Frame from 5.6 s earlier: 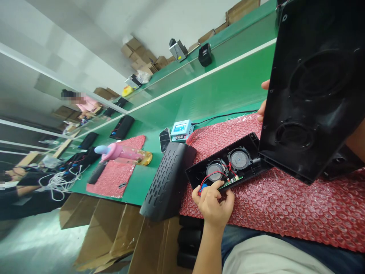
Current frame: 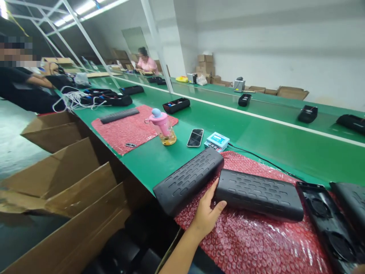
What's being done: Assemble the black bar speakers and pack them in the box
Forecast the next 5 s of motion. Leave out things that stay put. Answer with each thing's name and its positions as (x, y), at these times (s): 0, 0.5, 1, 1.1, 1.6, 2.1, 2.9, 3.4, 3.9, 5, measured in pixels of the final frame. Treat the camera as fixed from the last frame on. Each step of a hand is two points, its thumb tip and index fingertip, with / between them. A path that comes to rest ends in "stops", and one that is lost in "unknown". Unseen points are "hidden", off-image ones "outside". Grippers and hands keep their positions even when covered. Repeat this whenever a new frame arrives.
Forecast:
black patterned speaker cover: (259, 195) (257, 194) (258, 193) (255, 193) (255, 194) (255, 194) (255, 194) (255, 194) hidden (256, 179)
black bar speaker: (188, 181) (188, 181) (188, 181) (188, 181) (181, 174) (178, 176) (177, 174) (183, 168) stops
left hand: (223, 200)/(217, 180) (223, 199)/(215, 179) (221, 203)/(216, 181) (213, 197)/(213, 179) (189, 176)/(184, 160) (185, 174)/(181, 162) (185, 167)/(180, 161) (184, 170)/(181, 159) (185, 168)/(181, 159) (185, 166)/(181, 159)

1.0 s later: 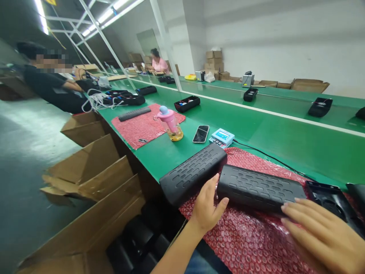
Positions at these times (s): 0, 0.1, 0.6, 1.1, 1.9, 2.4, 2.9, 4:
black patterned speaker cover: (260, 190) (256, 189) (256, 191) (256, 191) (256, 191) (256, 191) hidden (259, 176)
black bar speaker: (193, 174) (193, 174) (184, 168) (181, 169) (181, 168) (186, 163) stops
left hand: (222, 197)/(217, 175) (213, 191)/(214, 174) (191, 170)/(188, 155) (187, 168)/(185, 156) (188, 161)/(184, 155) (187, 164)/(185, 154) (188, 162)/(185, 154) (188, 161)/(185, 154)
right hand: (298, 240)/(282, 231) (286, 213)/(272, 206) (203, 162)/(192, 146) (196, 161)/(190, 149) (195, 159)/(189, 146) unknown

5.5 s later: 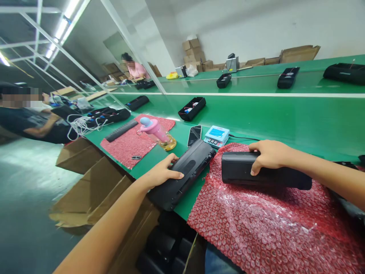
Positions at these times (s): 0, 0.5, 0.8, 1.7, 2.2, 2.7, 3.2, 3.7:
black patterned speaker cover: (263, 170) (264, 170) (265, 169) (267, 168) (269, 166) (270, 166) (270, 168) (279, 182)
left hand: (184, 173)/(179, 165) (185, 174)/(179, 165) (185, 174)/(179, 165) (183, 173)/(179, 164) (182, 172)/(178, 164) (181, 171)/(178, 161) (181, 171)/(179, 158) (181, 172)/(179, 156)
right hand: (250, 171)/(250, 157) (251, 169)/(251, 156) (250, 169)/(251, 157) (250, 162)/(249, 155) (251, 156)/(250, 153) (250, 154)/(253, 152) (250, 157)/(250, 153) (257, 192)/(253, 171)

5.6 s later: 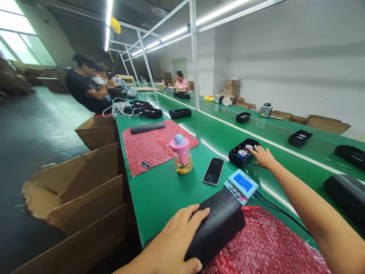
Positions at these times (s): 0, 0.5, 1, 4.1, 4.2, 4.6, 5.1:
black bar speaker: (206, 230) (213, 230) hidden (317, 184) (319, 186) (323, 187) outside
black speaker housing with drivers: (244, 152) (273, 164) (326, 170) outside outside outside outside
left hand: (191, 266)/(207, 213) outside/(209, 205) unknown
right hand: (254, 162)/(252, 154) (264, 160)/(269, 159) (307, 153)/(311, 158) outside outside outside outside

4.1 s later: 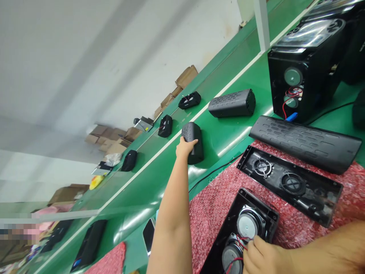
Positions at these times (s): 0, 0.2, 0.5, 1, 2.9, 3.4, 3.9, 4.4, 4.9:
black speaker housing with drivers: (240, 237) (241, 238) (238, 239) (239, 243) (216, 244) hidden hidden hidden hidden
black patterned speaker cover: (290, 183) (290, 183) (290, 183) (290, 183) (252, 242) (245, 220) (240, 236) (240, 238) (237, 240)
left hand: (197, 140)/(184, 137) (199, 140)/(184, 137) (199, 138)/(186, 136) (218, 195)/(216, 182) outside outside outside/(205, 259) outside/(211, 250) outside/(216, 239)
right hand: (247, 264)/(244, 268) outside outside outside unknown

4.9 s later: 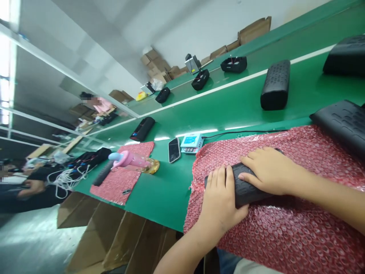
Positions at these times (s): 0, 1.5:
left hand: (242, 200)/(232, 169) (243, 192)/(231, 170)
right hand: (240, 174)/(246, 168) (248, 175)/(246, 166)

